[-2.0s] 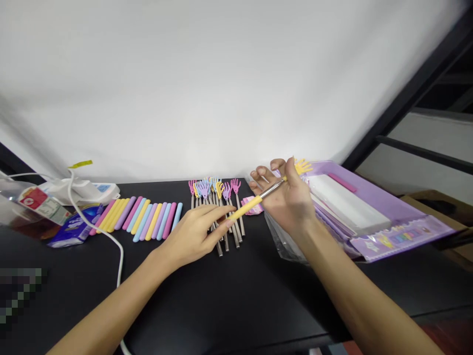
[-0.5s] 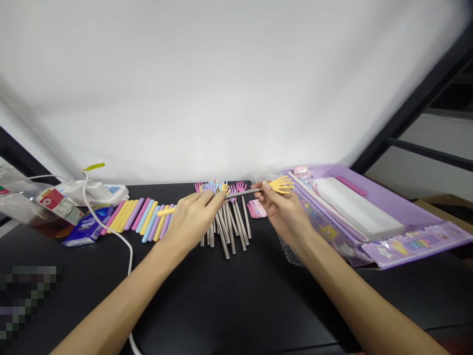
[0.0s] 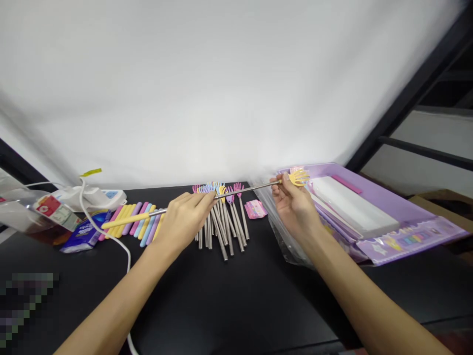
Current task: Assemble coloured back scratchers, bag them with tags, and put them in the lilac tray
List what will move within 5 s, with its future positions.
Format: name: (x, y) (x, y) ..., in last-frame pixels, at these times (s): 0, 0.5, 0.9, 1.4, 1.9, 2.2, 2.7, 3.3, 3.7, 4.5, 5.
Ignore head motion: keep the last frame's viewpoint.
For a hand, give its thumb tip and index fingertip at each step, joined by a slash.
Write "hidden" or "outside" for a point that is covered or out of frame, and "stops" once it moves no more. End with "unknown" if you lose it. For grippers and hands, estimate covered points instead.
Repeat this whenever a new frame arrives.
yellow telescopic back scratcher: (208, 200) (214, 197) (199, 199) (204, 198) (197, 198) (222, 197) (220, 198) (236, 190) (250, 195) (229, 198) (209, 191)
left hand: (215, 202)/(215, 197) (216, 201)/(218, 191) (206, 194)/(207, 197) (209, 196)/(206, 202) (217, 198)/(221, 200) (210, 203)/(214, 196) (216, 202)/(218, 198) (213, 198)/(210, 195) (229, 206)/(222, 203) (222, 201)/(223, 200) (208, 191)/(212, 191)
right hand: (279, 172)/(281, 177) (309, 161)/(308, 172) (307, 160)/(303, 171) (322, 158)/(316, 170) (304, 163)/(297, 174) (317, 163)/(308, 173) (302, 165)/(294, 175) (310, 164)/(301, 174) (286, 173)/(278, 182) (289, 169)/(283, 179) (310, 163)/(304, 175)

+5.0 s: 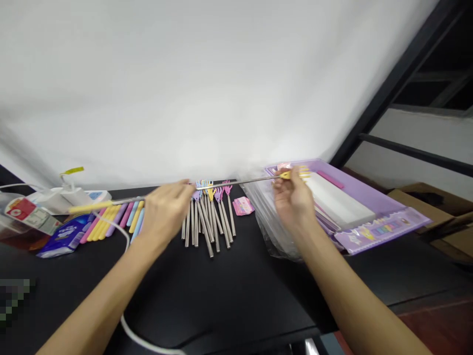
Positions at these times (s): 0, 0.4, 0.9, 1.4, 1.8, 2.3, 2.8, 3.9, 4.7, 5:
yellow telescopic back scratcher: (194, 189) (190, 188) (218, 187) (230, 193) (230, 192) (211, 190) (208, 187) (218, 196) (229, 200) (213, 192)
left hand: (193, 190)/(197, 190) (193, 191)/(200, 184) (200, 195)/(199, 189) (218, 202)/(215, 197) (218, 200)/(217, 194) (191, 192)/(199, 186) (197, 191)/(201, 195) (217, 201)/(216, 200) (219, 208)/(222, 209) (210, 201)/(215, 202)
right hand: (292, 160)/(286, 172) (314, 160)/(303, 171) (293, 161)/(285, 172) (257, 175)/(254, 182) (254, 178)/(250, 184) (293, 158)/(288, 170) (326, 156)/(318, 167) (267, 171)/(260, 181) (249, 177)/(242, 187) (256, 174)/(255, 171)

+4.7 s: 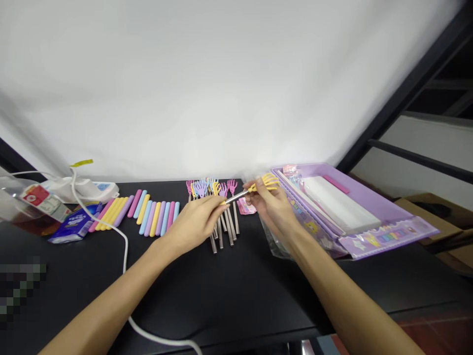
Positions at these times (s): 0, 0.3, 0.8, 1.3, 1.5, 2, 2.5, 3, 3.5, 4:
yellow telescopic back scratcher: (235, 198) (219, 190) (233, 201) (223, 196) (227, 198) (229, 199) (232, 203) (232, 204) (217, 192) (212, 185)
clear plastic sleeve bag: hidden hidden hidden hidden hidden hidden hidden (280, 211) (253, 209) (226, 203)
left hand: (225, 205)/(228, 207) (216, 198)/(221, 199) (229, 209)/(229, 214) (228, 201)/(227, 208) (232, 203)/(230, 211) (233, 204)/(232, 211) (237, 209)/(236, 216) (237, 209)/(236, 215) (220, 193)/(228, 197) (204, 184)/(212, 189)
right hand: (257, 176)/(249, 186) (263, 174)/(262, 172) (275, 203)/(272, 195) (283, 188)/(277, 183) (283, 193)/(277, 188) (280, 199)/(276, 199) (279, 206)/(273, 196) (284, 201)/(278, 195) (231, 207)/(221, 209) (222, 208)/(218, 207)

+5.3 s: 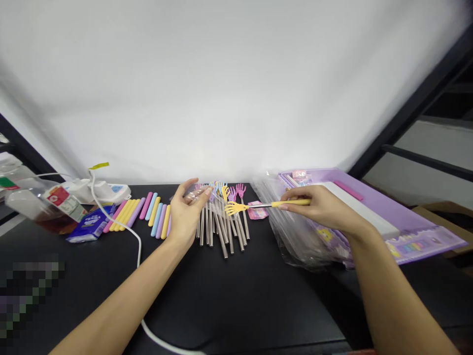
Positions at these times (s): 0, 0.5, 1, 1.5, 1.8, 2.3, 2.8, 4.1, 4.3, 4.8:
yellow telescopic back scratcher: (266, 205) (260, 203) (227, 202) (211, 198) (198, 188) (201, 188) (204, 187) (216, 207) (222, 230) (234, 272)
clear plastic sleeve bag: (198, 195) (199, 196) (205, 194) (192, 186) (193, 182) (195, 181) (201, 181) (214, 202) (220, 223) (239, 276)
left hand: (212, 190)/(198, 179) (212, 189)/(195, 184) (223, 194)/(212, 181) (213, 188)/(201, 174) (225, 197)/(220, 184) (226, 199)/(218, 181) unknown
right hand: (278, 206)/(283, 209) (275, 204)/(275, 208) (246, 212)/(251, 209) (250, 223)/(248, 215) (234, 224)/(254, 213) (232, 227)/(246, 216) (241, 231)/(247, 220) (241, 242)/(248, 234) (246, 263)/(254, 252) (260, 207)/(262, 206)

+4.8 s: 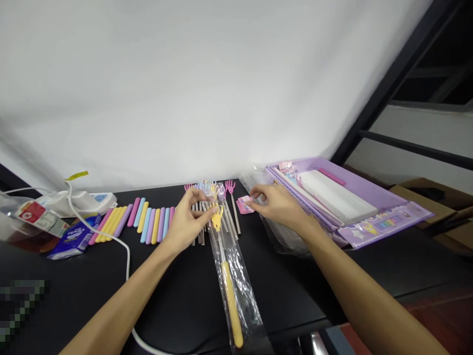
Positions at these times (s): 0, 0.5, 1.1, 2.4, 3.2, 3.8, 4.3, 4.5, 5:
yellow telescopic back scratcher: (225, 268) (229, 277) (231, 279) (230, 289) (231, 286) stops
clear plastic sleeve bag: (231, 271) (234, 275) (235, 275) (233, 279) (235, 278) stops
pink printed tag: (245, 204) (247, 202) (239, 196) (228, 196) (228, 199) (228, 204) (229, 207) stops
left hand: (218, 209)/(205, 200) (227, 219)/(221, 190) (227, 222)/(223, 188) (232, 223)/(218, 183) (232, 222)/(215, 181) (233, 222)/(213, 180) (234, 223)/(216, 181) stops
right hand: (248, 202)/(250, 200) (250, 207)/(249, 199) (246, 195)/(244, 186) (243, 195)/(238, 193) (235, 203)/(237, 193) (236, 206)/(230, 197) (232, 209)/(230, 201) stops

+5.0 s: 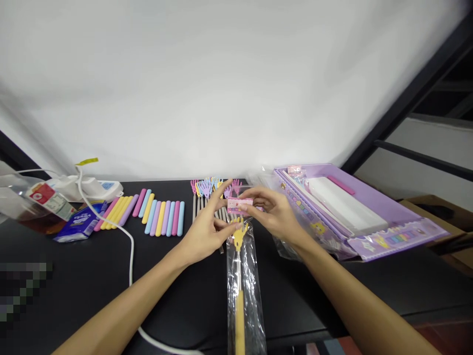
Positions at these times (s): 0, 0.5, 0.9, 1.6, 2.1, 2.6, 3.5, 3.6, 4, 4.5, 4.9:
yellow telescopic back scratcher: (239, 287) (241, 284) (263, 220) (317, 201) stops
clear plastic sleeve bag: (243, 279) (245, 279) (262, 220) (317, 201) stops
pink printed tag: (239, 205) (238, 205) (209, 166) (295, 162) (294, 171) stops
metal scratcher rod with pink claw: (240, 205) (240, 205) (240, 205) (240, 205) (240, 205) (240, 205) (235, 192) (233, 193) (235, 190) (280, 184) (277, 187)
pink handle grip: (176, 218) (176, 218) (176, 218) (176, 218) (176, 218) hidden hidden hidden (182, 209) (213, 200) (212, 200)
left hand: (244, 223)/(228, 179) (242, 222)/(222, 180) (231, 181)/(212, 154) (319, 211)/(328, 201) (286, 198)/(294, 197) (218, 207)/(222, 206) (180, 202)/(184, 205) (173, 206)/(179, 208) (181, 208)/(185, 196) (214, 200)/(218, 195) (214, 201)/(219, 196)
right hand: (241, 207)/(240, 199) (244, 200)/(246, 193) (247, 219)/(247, 197) (316, 199)/(314, 187) (308, 182)/(306, 179) (246, 203)/(244, 202) (238, 209)/(236, 186) (234, 208)/(232, 185) (232, 202)/(233, 180) (257, 168)/(259, 182) (253, 172)/(255, 189)

